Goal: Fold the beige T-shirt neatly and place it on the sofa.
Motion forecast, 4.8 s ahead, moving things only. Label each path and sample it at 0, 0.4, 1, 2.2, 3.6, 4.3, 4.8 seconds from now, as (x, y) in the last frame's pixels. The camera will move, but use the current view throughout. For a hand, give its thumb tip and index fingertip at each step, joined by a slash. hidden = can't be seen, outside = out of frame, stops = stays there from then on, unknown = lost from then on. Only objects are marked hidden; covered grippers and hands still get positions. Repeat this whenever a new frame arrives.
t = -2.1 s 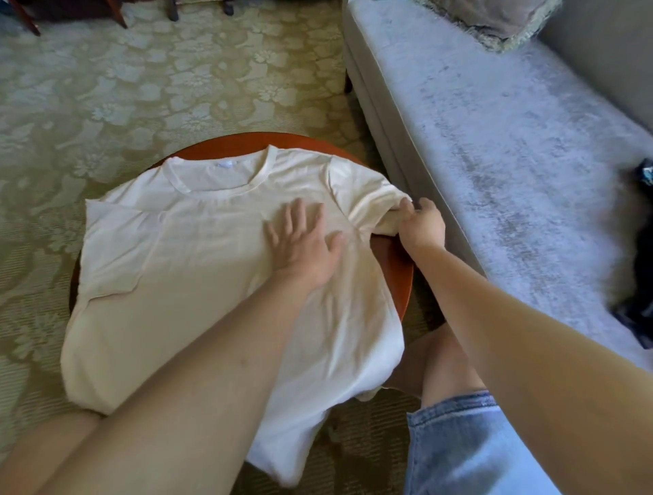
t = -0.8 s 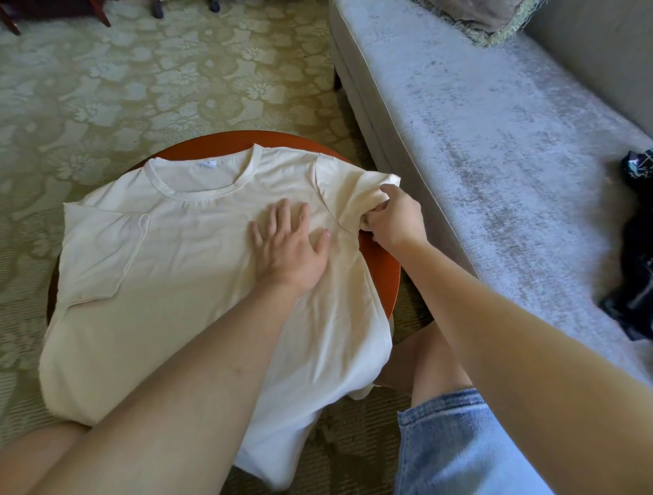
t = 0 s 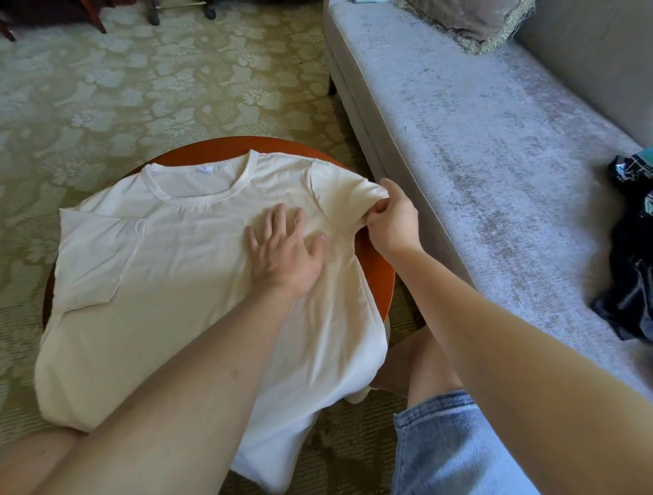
beige T-shirt: (204, 283) (203, 284) (205, 284) (207, 283) (250, 289) (235, 289) (228, 307)
left hand: (319, 231)/(298, 204) (317, 232)/(297, 206) (318, 231)/(298, 206) (318, 231)/(298, 205) (177, 226)/(139, 209) (113, 279)/(57, 257) (94, 414)/(79, 370)
right hand: (381, 214)/(385, 181) (406, 239)/(408, 208) (379, 201)/(407, 197) (371, 203)/(370, 194) (282, 211)/(302, 181) (331, 226)/(359, 195) (372, 328)/(403, 280)

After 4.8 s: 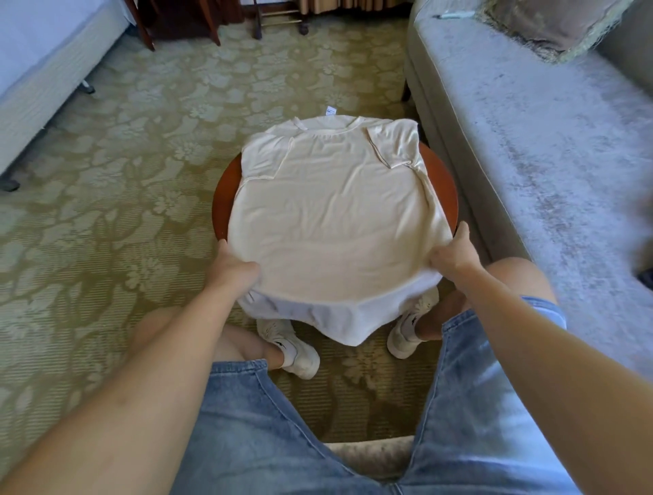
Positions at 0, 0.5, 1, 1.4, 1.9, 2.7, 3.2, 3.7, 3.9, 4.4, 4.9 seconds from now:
beige T-shirt: (335, 219) (338, 210) (333, 195) (333, 196) (339, 197) (349, 195) (346, 202) (349, 208) (348, 217) (355, 253) (345, 194)
left hand: (249, 269)/(237, 246) (259, 200)/(264, 177) (256, 208)/(223, 187) (268, 225)/(247, 209) (262, 222)/(258, 205) (299, 227)/(302, 190) (290, 216)/(299, 211) (251, 205)/(259, 196) (227, 204)/(235, 194) (176, 215)/(181, 202) (201, 115)/(201, 120)
right hand: (435, 252)/(464, 224) (432, 198)/(417, 177) (436, 198)/(438, 184) (431, 215)/(435, 205) (435, 231)/(434, 231) (436, 242)/(422, 214) (438, 218)/(434, 223) (462, 187)/(454, 201) (476, 185)/(466, 199) (532, 176)/(513, 183) (477, 95)/(468, 108)

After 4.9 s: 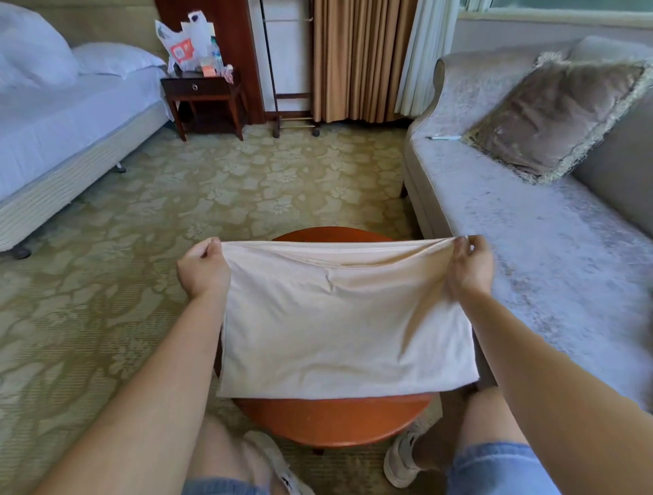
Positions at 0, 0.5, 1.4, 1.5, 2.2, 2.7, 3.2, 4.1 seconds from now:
beige T-shirt: (342, 318) (336, 308) (332, 310) (331, 309) (331, 311) (319, 311) (317, 308) (369, 305)
left hand: (214, 240)/(214, 240) (241, 234)/(231, 235) (266, 288)/(242, 274) (263, 287)/(244, 273) (258, 289)/(232, 266) (251, 291)/(242, 261) (276, 272)/(283, 249) (372, 312)/(354, 286)
right hand: (465, 238)/(458, 246) (423, 221)/(430, 223) (357, 295)/(375, 274) (357, 295)/(375, 274) (357, 296)/(376, 274) (351, 295)/(371, 274) (390, 288)/(401, 273) (418, 306)/(417, 300)

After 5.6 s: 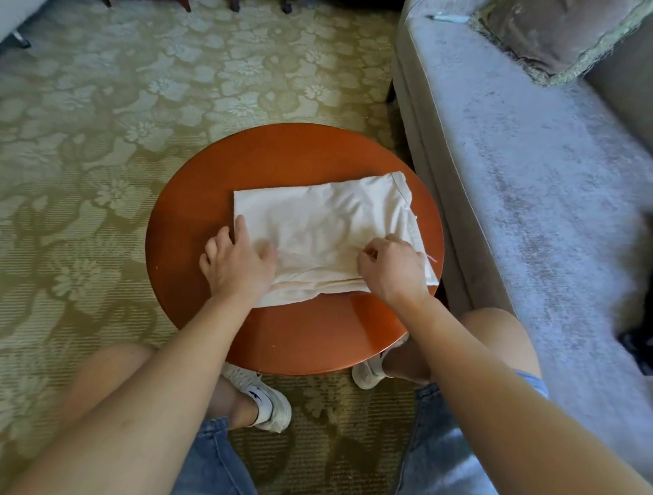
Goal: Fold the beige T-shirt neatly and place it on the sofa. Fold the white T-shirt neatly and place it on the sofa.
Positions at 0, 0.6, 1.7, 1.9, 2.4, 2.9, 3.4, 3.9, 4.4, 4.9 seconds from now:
beige T-shirt: (324, 240) (328, 245) (333, 265) (340, 265) (528, 288) outside outside outside stops
left hand: (268, 240)/(235, 212) (276, 240)/(234, 211) (258, 251)/(260, 224) (264, 242)/(262, 209) (479, 254)/(461, 180) outside outside outside outside/(645, 299) (632, 327)/(616, 288)
right hand: (367, 251)/(366, 260) (386, 234)/(424, 213) (410, 265)/(397, 230) (431, 271)/(433, 222) outside outside outside outside outside outside

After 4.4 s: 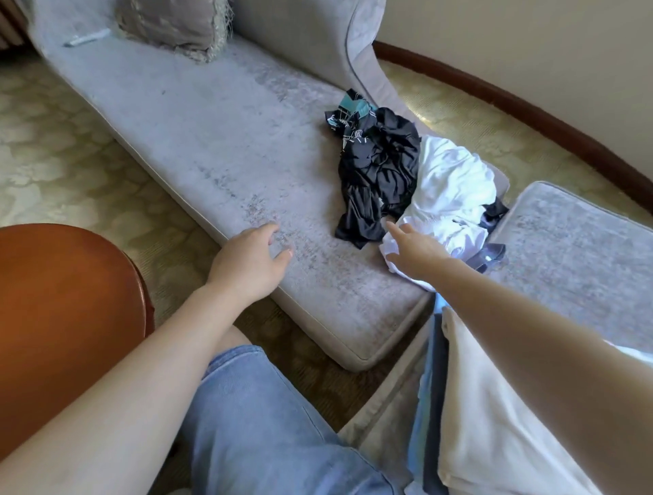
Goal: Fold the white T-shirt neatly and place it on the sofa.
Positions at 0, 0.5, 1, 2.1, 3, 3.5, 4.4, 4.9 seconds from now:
white and gray T-shirt: (449, 204) (445, 205) (459, 214) outside outside outside outside outside
left hand: (290, 244)/(276, 221) (270, 252)/(256, 226) (236, 247)/(216, 215) outside outside (35, 387)/(13, 368) outside outside
right hand: (390, 255)/(386, 220) (407, 246)/(395, 226) (419, 179)/(395, 161) unknown

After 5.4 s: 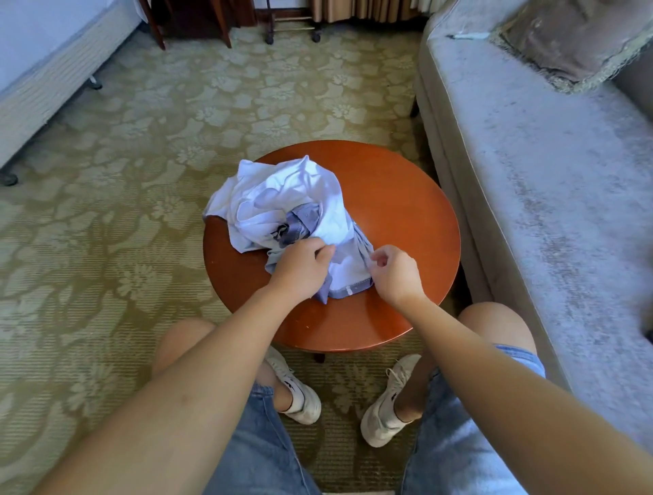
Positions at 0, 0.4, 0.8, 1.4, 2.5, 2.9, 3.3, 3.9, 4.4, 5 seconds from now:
white and gray T-shirt: (291, 217) (317, 217) (309, 241) (319, 243) (326, 247) (327, 244) (325, 244) (327, 270) (328, 277) (324, 279)
left hand: (328, 243)/(323, 262) (282, 187)/(291, 188) (323, 266)/(306, 270) (294, 215)/(281, 242) (271, 238)/(277, 243) (289, 229)/(279, 254) (282, 212)/(279, 232) (350, 239)/(355, 257) (308, 275)/(318, 265) (313, 263)/(314, 277)
right hand: (376, 265)/(372, 261) (441, 231)/(443, 213) (390, 266)/(395, 259) (420, 251)/(416, 259) (427, 307)/(433, 312) (417, 240)/(423, 240) (404, 221)/(415, 238) (348, 264)/(344, 261) (366, 260)/(369, 286) (383, 277)/(379, 279)

